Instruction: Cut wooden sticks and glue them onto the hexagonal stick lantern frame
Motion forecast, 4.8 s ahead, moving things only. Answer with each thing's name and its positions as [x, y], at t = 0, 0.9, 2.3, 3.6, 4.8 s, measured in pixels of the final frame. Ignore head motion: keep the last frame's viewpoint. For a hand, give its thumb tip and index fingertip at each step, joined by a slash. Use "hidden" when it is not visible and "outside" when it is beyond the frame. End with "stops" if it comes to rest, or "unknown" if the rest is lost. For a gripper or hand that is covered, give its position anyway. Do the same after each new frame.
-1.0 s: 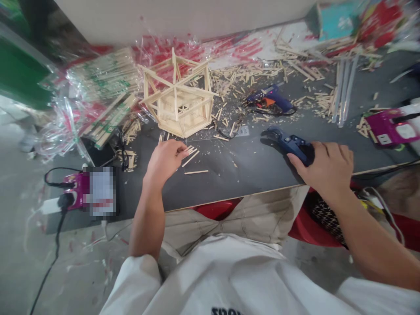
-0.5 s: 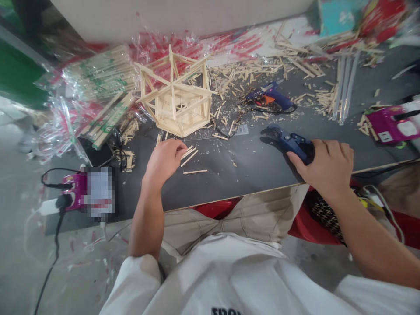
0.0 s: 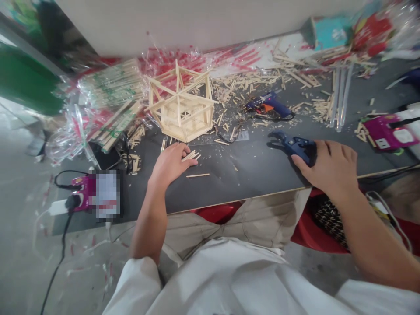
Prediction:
blue hot glue gun: [269, 105] hidden [223, 36] [232, 33] [251, 81]
dark blue cutting shears: [294, 147] [305, 126] stops
bunch of short cut wooden sticks: [190, 157] [184, 156] [153, 77] [155, 80] [165, 79]
left hand: [194, 160]/[189, 156] [183, 162]/[185, 160] [156, 82]/[151, 88] [157, 84]/[153, 93] [179, 81]/[178, 88]

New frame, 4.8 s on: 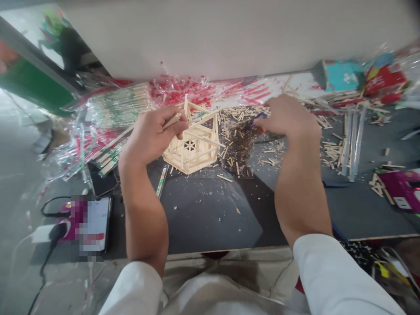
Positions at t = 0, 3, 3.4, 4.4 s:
bunch of short cut wooden sticks: [172, 121] [198, 122] stops
left hand: [187, 124]/[185, 128] [200, 128]/[201, 132] [203, 123]/[204, 126] [204, 126]/[204, 130]
right hand: [251, 122]/[253, 114] [219, 126]/[216, 129] [215, 130]/[217, 128] [231, 118]/[228, 121]

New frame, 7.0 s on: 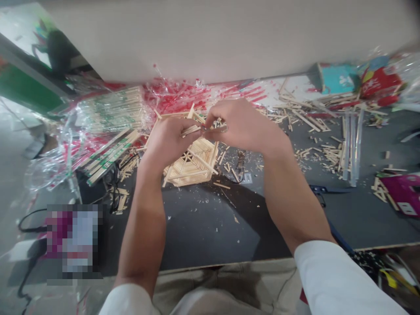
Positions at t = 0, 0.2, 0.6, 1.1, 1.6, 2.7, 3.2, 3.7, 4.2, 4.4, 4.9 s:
blue hot glue gun: hidden [267, 129] [267, 129] [267, 129] [267, 129] [267, 129] [267, 129] [267, 129] [267, 129] [264, 129] [290, 91]
bunch of short cut wooden sticks: [192, 130] [190, 131] [192, 130] [191, 129] hidden [182, 137] [183, 132] [184, 127] [185, 142] stops
right hand: [206, 134]/[206, 133] [202, 135]/[203, 135] [212, 133]/[210, 134] [231, 128]/[228, 127] [243, 113]/[237, 119] [254, 156]/[248, 149] [254, 154]/[252, 150] [247, 156]/[248, 155] [265, 142]/[276, 128] [258, 140]/[267, 129] [278, 119]/[285, 108]

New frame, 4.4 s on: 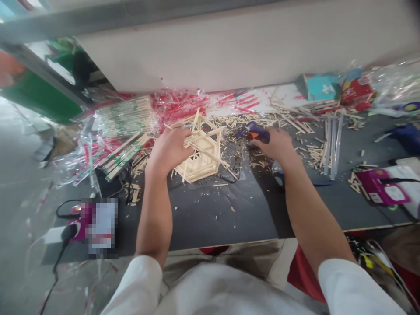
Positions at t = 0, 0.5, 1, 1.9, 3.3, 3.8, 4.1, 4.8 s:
blue hot glue gun: [255, 132] [273, 103] [244, 98] [238, 107] [258, 100] [256, 120] [252, 137] hidden
bunch of short cut wooden sticks: [188, 142] [189, 141] [188, 141] [188, 142] [186, 141] [185, 142] [186, 140] [197, 132]
left hand: [188, 146]/[192, 139] [188, 145]/[195, 137] [190, 145]/[196, 137] [190, 146]/[196, 137] [189, 146]/[194, 140] [187, 146]/[193, 140] [194, 142]/[196, 138] [203, 131]/[200, 141]
right hand: [253, 141]/[261, 131] [270, 123]/[276, 114] [245, 118]/[247, 106] [242, 120]/[241, 109] [264, 116]/[260, 109] [259, 133]/[262, 130] [247, 129]/[244, 125] [218, 122]/[224, 123]

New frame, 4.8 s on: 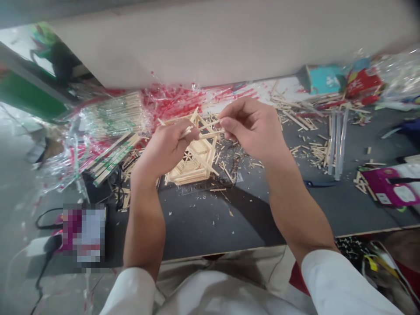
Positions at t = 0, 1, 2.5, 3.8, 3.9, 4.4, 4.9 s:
short wooden stick: [209, 125] [214, 128] [208, 135] stops
left hand: [195, 131]/[192, 142] [200, 134]/[200, 133] [195, 131]/[198, 132] [196, 134]/[201, 133] stops
right hand: [211, 120]/[218, 122] [224, 125]/[224, 127] [218, 127]/[213, 133] [221, 128]/[215, 134] stops

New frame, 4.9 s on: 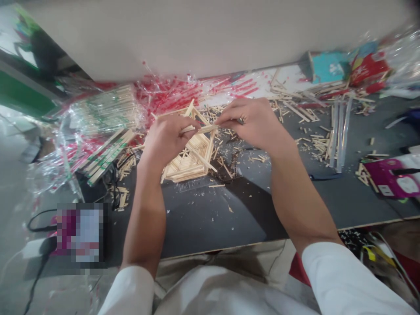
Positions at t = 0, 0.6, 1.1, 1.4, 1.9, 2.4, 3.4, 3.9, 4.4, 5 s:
hexagonal wooden stick lantern frame: [186, 148] [186, 148] [186, 148] [186, 148] [186, 148] [186, 148] [190, 154] [190, 157] [195, 152] [191, 153]
blue hot glue gun: hidden hidden hidden [266, 134] [266, 134] [266, 134] [258, 134] [257, 132] [257, 132] [261, 113]
bunch of short cut wooden sticks: [188, 129] [187, 131] [189, 128] [189, 129] [188, 130] [181, 129] [187, 134] [179, 140] [185, 134] [184, 132]
left hand: [191, 131]/[200, 131] [191, 130]/[200, 130] [194, 131]/[199, 126] [193, 132]/[197, 127] [194, 132]/[196, 126] [187, 134]/[186, 130] [193, 141]/[186, 144] [186, 143]/[169, 146] [183, 142]/[180, 141] [185, 141]/[183, 135]
right hand: [220, 123]/[211, 128] [220, 123]/[212, 129] [213, 128]/[211, 129] [196, 133]/[199, 132] [207, 129]/[205, 128] [245, 113]/[237, 114] [271, 128]/[260, 129] [252, 138]/[260, 128] [258, 140]/[262, 135] [251, 127]/[261, 113]

